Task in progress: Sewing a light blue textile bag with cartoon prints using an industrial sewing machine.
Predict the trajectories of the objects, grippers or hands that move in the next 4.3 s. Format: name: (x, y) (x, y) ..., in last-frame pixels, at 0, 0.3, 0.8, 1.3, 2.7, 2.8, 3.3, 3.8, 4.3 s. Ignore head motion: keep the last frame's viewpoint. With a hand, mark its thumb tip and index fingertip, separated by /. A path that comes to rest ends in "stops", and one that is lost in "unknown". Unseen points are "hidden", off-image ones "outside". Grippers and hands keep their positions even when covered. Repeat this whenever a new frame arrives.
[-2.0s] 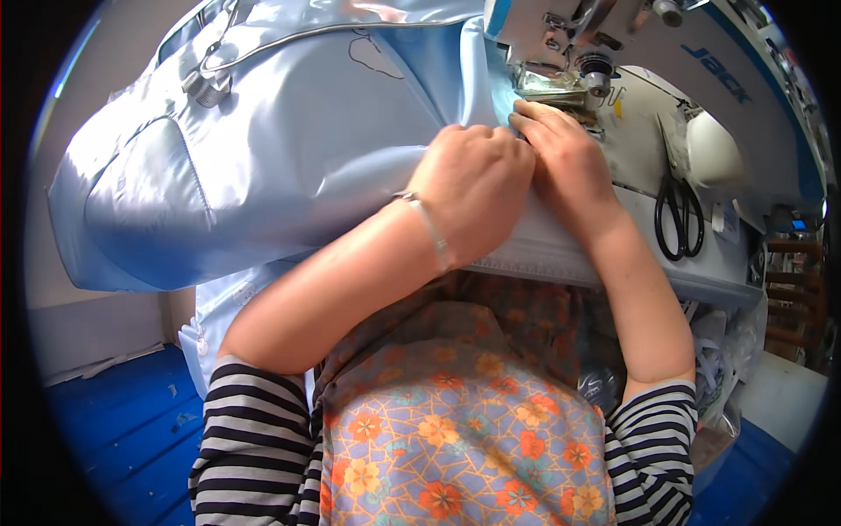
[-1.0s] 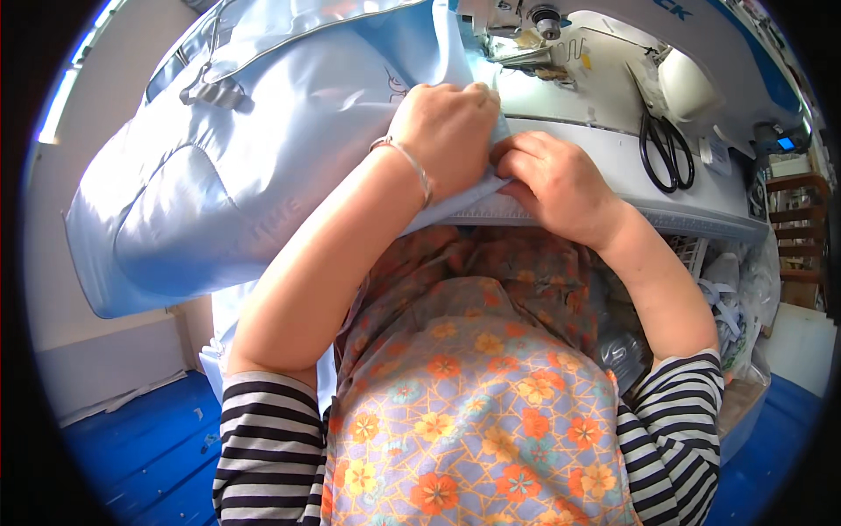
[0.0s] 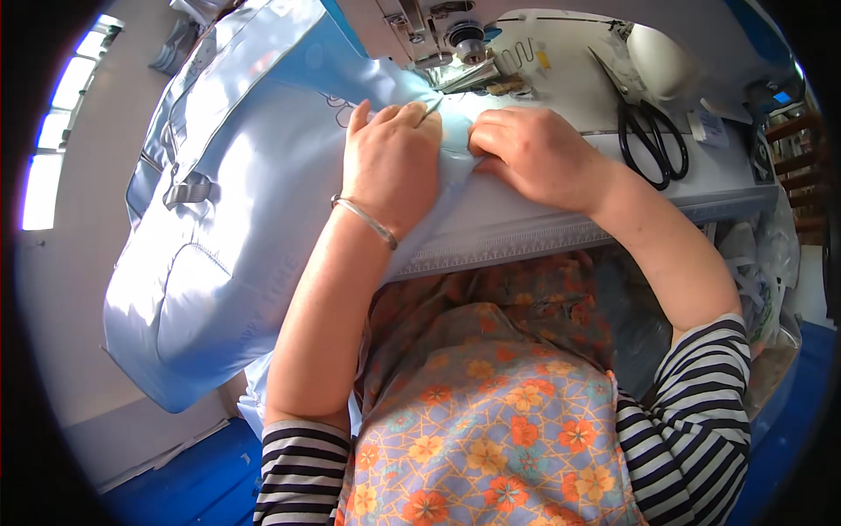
light blue cartoon-print textile bag: (250, 197) (242, 178) (248, 169) (272, 188) (278, 225) (291, 235) (295, 235) (290, 204) (283, 180)
left hand: (418, 138)/(435, 117) (396, 111)/(416, 97) (375, 227)/(396, 189) (243, 267)/(226, 247) (203, 306)/(226, 267) (220, 378)/(212, 342) (206, 326)/(196, 310) (198, 281)/(193, 267) (191, 228)/(191, 220)
right hand: (488, 162)/(485, 152) (473, 149)/(464, 139) (406, 151)/(398, 114) (455, 278)/(446, 275) (481, 348)/(451, 302) (498, 368)/(469, 335) (472, 351)/(451, 336) (480, 328)/(460, 313) (457, 287)/(434, 271)

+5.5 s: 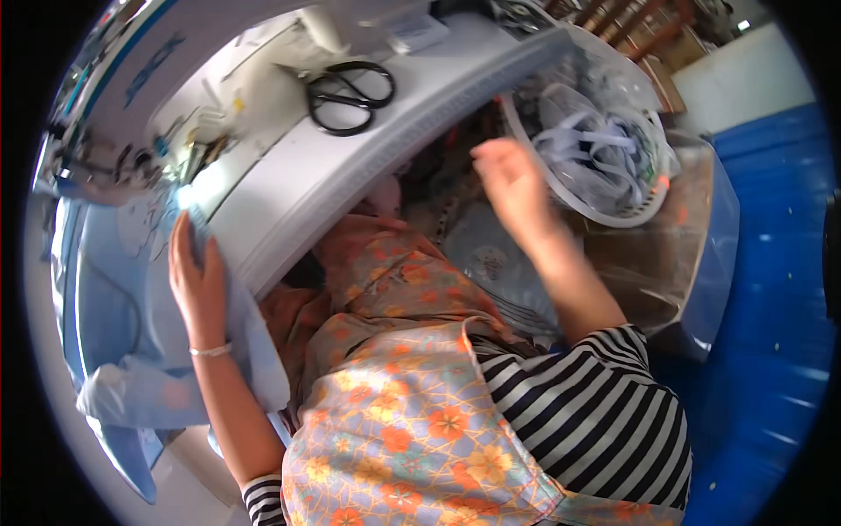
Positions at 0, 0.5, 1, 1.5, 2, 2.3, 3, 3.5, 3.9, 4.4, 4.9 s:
light blue cartoon-print textile bag: (145, 309) (146, 306) (141, 305) (142, 309) (142, 312) (136, 311) (131, 307) (126, 309) (130, 312) (147, 340) (147, 340)
black plastic buckle: hidden hidden hidden hidden hidden (592, 179) (594, 181) (583, 171) (559, 167) (493, 157) (299, 240)
short gray webbing strap: hidden hidden hidden hidden hidden hidden hidden hidden (592, 171) (510, 199) hidden
left hand: (206, 243)/(184, 215) (202, 244)/(196, 219) (205, 242)/(203, 219) (210, 241)/(212, 217) (208, 240)/(208, 219) (203, 240)/(204, 222) (203, 242)/(204, 221) (202, 243)/(203, 223) (204, 242)/(202, 222) (315, 248)/(310, 204) (298, 253)/(312, 233)
right hand: (481, 165)/(480, 158) (575, 169)/(577, 167) (610, 139)/(610, 143) (608, 145)/(608, 148) (578, 177)/(579, 170) (590, 187)/(594, 175) (595, 184)/(600, 178) (589, 176)/(586, 174) (597, 167)/(598, 165) (509, 168)/(504, 155) (275, 214)/(270, 202)

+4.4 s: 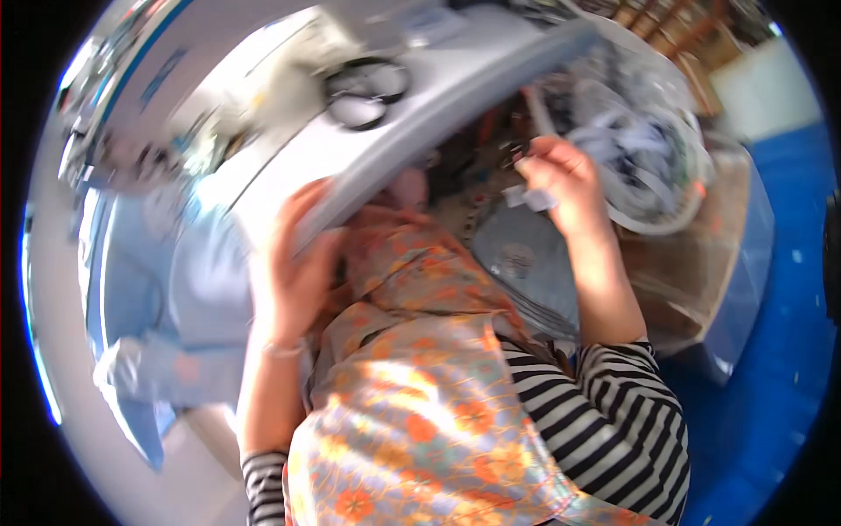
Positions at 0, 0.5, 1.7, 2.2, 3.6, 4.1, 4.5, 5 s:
black plastic buckle: (513, 154) (298, 239) (249, 239) (259, 240) (251, 231) (248, 235) (237, 233) (229, 248)
short gray webbing strap: (528, 199) hidden (314, 219) (315, 232) (258, 205) (236, 209) (246, 219) (248, 245)
left hand: (327, 240)/(322, 198) (308, 245)/(324, 226) (244, 235)/(259, 227) (254, 235)/(266, 227) (264, 231)/(258, 219) (267, 232)/(252, 225) (252, 228)/(251, 218) (245, 237)/(239, 210)
right hand: (529, 166)/(524, 152) (288, 206)/(284, 195) (275, 206)/(282, 207) (276, 220)/(282, 220) (279, 221)/(264, 219) (276, 220)/(266, 219) (278, 230)/(268, 236) (288, 275)/(270, 275)

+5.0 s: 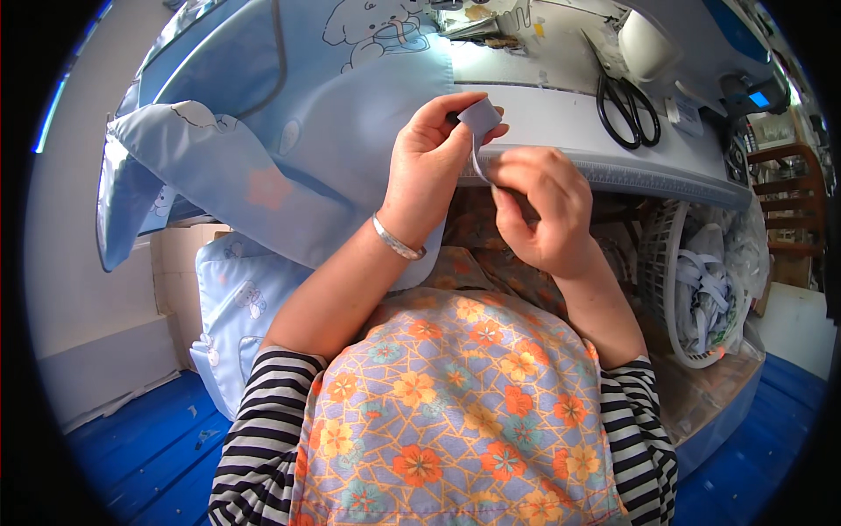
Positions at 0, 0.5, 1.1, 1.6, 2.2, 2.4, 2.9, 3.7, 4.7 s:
light blue cartoon-print textile bag: (279, 125) (279, 125) (279, 125) (279, 125) (278, 124) (278, 123) (275, 114) (278, 89) (265, 113)
black plastic buckle: (455, 118) (450, 134) (471, 135) hidden hidden hidden hidden (388, 25) (388, 25)
short gray webbing strap: (478, 134) (471, 132) (509, 137) (439, 57) hidden hidden hidden hidden (417, 25)
small white fabric label: hidden hidden hidden hidden hidden hidden hidden (672, 118) (438, 51)
left hand: (470, 124)/(486, 98) (472, 125)/(479, 98) (488, 130)/(495, 129) (414, 44)/(417, 39) (429, 66)/(437, 57) (428, 69)/(438, 58) (430, 65)/(442, 50) (424, 65)/(432, 45) (422, 54)/(428, 46)
right hand: (496, 194)/(498, 182) (490, 173)/(488, 164) (519, 139)/(524, 139) (454, 54)/(454, 54) (457, 46)/(458, 39) (463, 53)/(451, 42) (486, 40)/(473, 26) (690, 117)/(691, 113) (451, 58)/(443, 52)

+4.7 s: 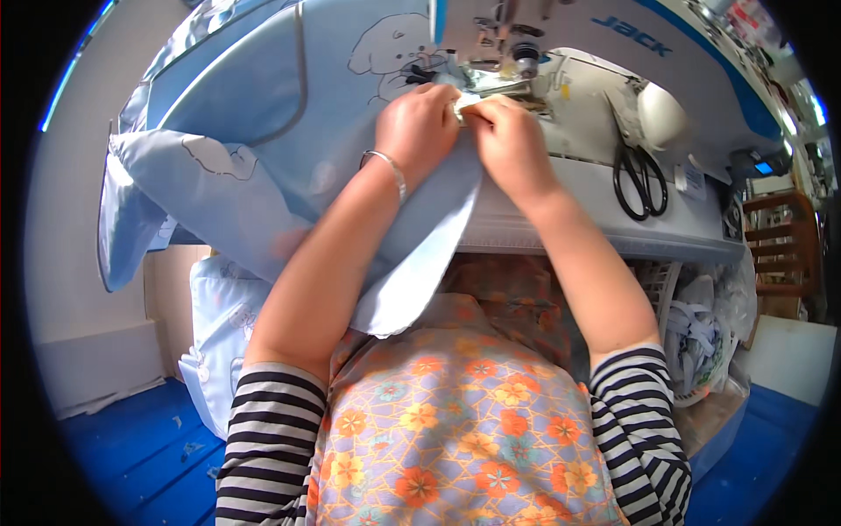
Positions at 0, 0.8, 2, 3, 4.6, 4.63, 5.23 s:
light blue cartoon-print textile bag: (282, 151) (287, 142) (290, 139) (291, 136) (299, 219) (290, 198) (294, 170)
left hand: (448, 107)/(455, 98) (458, 139)/(462, 113) (328, 215)/(346, 177) (390, 217)/(391, 198) (472, 388)/(486, 367) (482, 338)/(496, 311) (441, 153)/(452, 119)
right hand: (477, 115)/(470, 107) (494, 134)/(472, 111) (497, 172)/(473, 152) (475, 141)/(461, 114) (462, 403)/(449, 389) (462, 401)/(446, 389) (437, 355)/(426, 348)

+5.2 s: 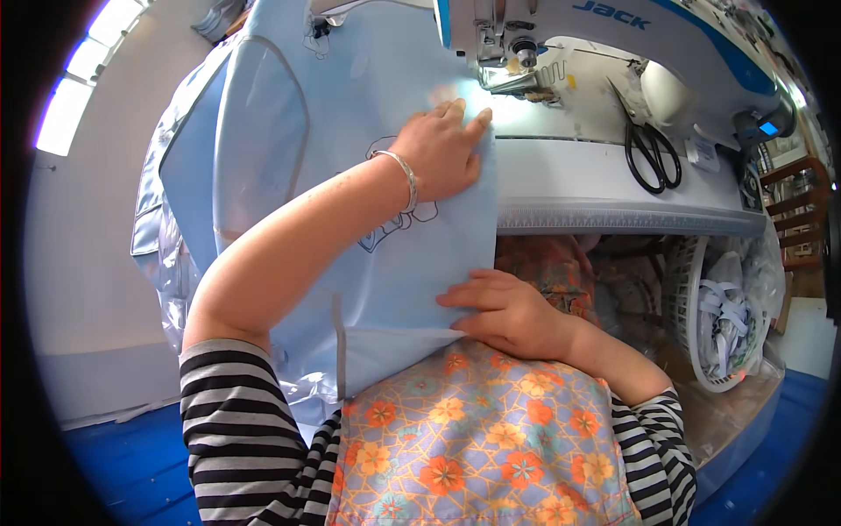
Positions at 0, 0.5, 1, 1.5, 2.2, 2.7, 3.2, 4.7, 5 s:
light blue cartoon-print textile bag: (328, 171) (325, 141) (323, 117) (295, 162) (320, 144) (322, 106) (302, 106) (320, 99) (320, 98)
left hand: (464, 147)/(471, 116) (476, 164)/(484, 135) (470, 137)/(479, 124) (414, 281)/(434, 266) (306, 210)/(302, 189) (317, 154)/(316, 152) (390, 272)/(395, 259) (482, 119)/(485, 100) (482, 124)/(487, 95)
right hand: (471, 335)/(460, 328) (497, 261)/(489, 251) (497, 193)/(490, 182) (431, 182)/(408, 161) (483, 287)/(474, 284) (480, 209)/(478, 203) (390, 224)/(384, 211) (418, 288)/(413, 278) (440, 276)/(433, 265)

